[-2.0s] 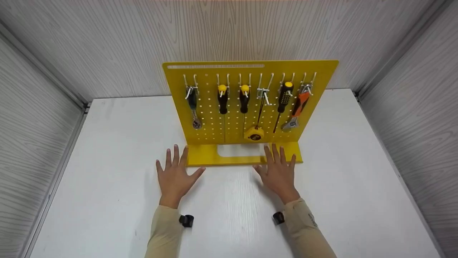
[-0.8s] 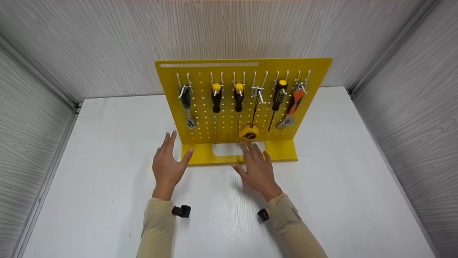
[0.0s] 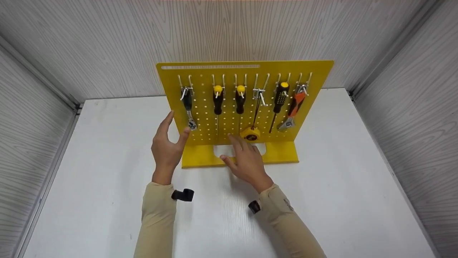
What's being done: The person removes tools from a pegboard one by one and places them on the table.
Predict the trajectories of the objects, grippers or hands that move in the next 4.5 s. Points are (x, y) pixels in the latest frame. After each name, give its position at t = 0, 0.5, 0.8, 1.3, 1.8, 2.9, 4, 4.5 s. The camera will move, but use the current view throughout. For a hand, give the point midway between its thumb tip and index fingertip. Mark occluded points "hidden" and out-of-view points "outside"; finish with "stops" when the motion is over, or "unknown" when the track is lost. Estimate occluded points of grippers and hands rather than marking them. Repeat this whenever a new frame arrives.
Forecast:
left hand: (178, 116) (176, 108) (177, 103) (178, 99) (180, 97) (184, 98) (184, 98) (184, 101)
right hand: (222, 142) (213, 138) unknown

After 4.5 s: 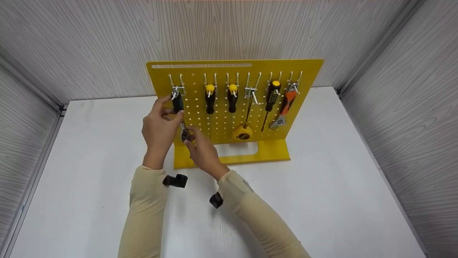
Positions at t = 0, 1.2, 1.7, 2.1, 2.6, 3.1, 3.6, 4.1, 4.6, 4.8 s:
green-handled ratchet wrench: (180, 115) (182, 123) (180, 127) (181, 136) (184, 143) (187, 148) (194, 151) (196, 156) (196, 160) (196, 161)
left hand: (175, 101) (176, 108) (172, 113) (170, 124) (170, 132) (173, 138) (175, 143) (173, 152) (174, 157) (174, 158)
right hand: (183, 131) (186, 138) (187, 141) (194, 146) (199, 150) (206, 150) (214, 150) (216, 151) stops

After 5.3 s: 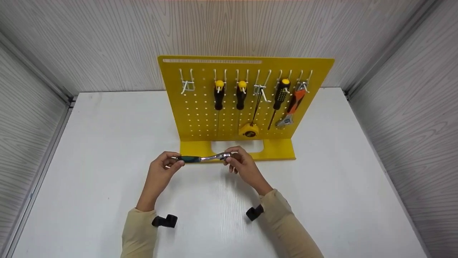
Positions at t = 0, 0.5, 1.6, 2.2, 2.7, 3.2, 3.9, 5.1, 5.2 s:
green-handled ratchet wrench: (202, 159) (201, 162) (202, 169) (201, 171) stops
left hand: (180, 156) (179, 159) (181, 165) (181, 170) (180, 172) (180, 173) (181, 175) (179, 172) (179, 172)
right hand: (223, 152) (222, 154) (220, 159) (218, 165) (216, 171) (216, 172) (217, 171) (219, 167) (220, 166)

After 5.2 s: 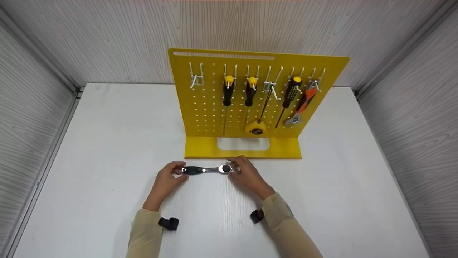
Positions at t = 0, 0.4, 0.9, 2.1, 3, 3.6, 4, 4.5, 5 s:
left hand: (184, 166) (183, 165) (182, 159) (199, 127) (215, 104) (220, 98) (225, 96) stops
right hand: (226, 162) (230, 161) (235, 153) (229, 138) (224, 131) (222, 129) (218, 128) (217, 132) (219, 138)

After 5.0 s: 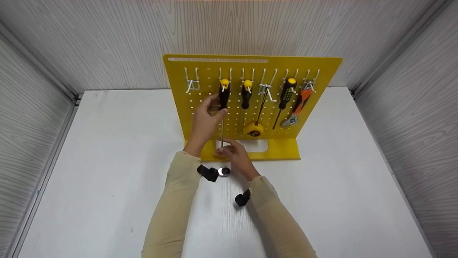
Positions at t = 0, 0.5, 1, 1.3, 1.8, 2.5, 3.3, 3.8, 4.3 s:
black and yellow screwdriver: (223, 110) (224, 112) (224, 113) (224, 116) (224, 118) (223, 121) (213, 135) (209, 145) (207, 163)
left hand: (222, 99) (222, 100) (222, 101) (223, 104) (222, 105) (222, 109) (198, 123) (185, 137) (180, 160)
right hand: (217, 141) (219, 144) (221, 146) (222, 148) (222, 152) (224, 154) (236, 153) (245, 153) (246, 160)

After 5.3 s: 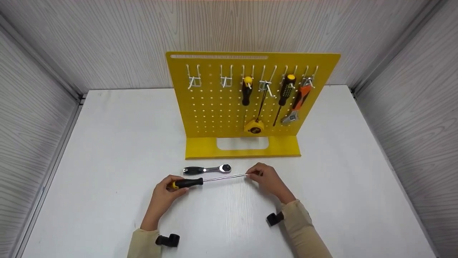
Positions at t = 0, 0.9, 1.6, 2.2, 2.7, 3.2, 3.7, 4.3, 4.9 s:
left hand: (184, 180) (183, 180) (182, 180) (182, 179) (181, 179) (180, 179) (179, 178) (171, 157) (187, 131)
right hand: (244, 172) (244, 176) (243, 175) (243, 175) (244, 176) (249, 171) (250, 168) (252, 154) (251, 144)

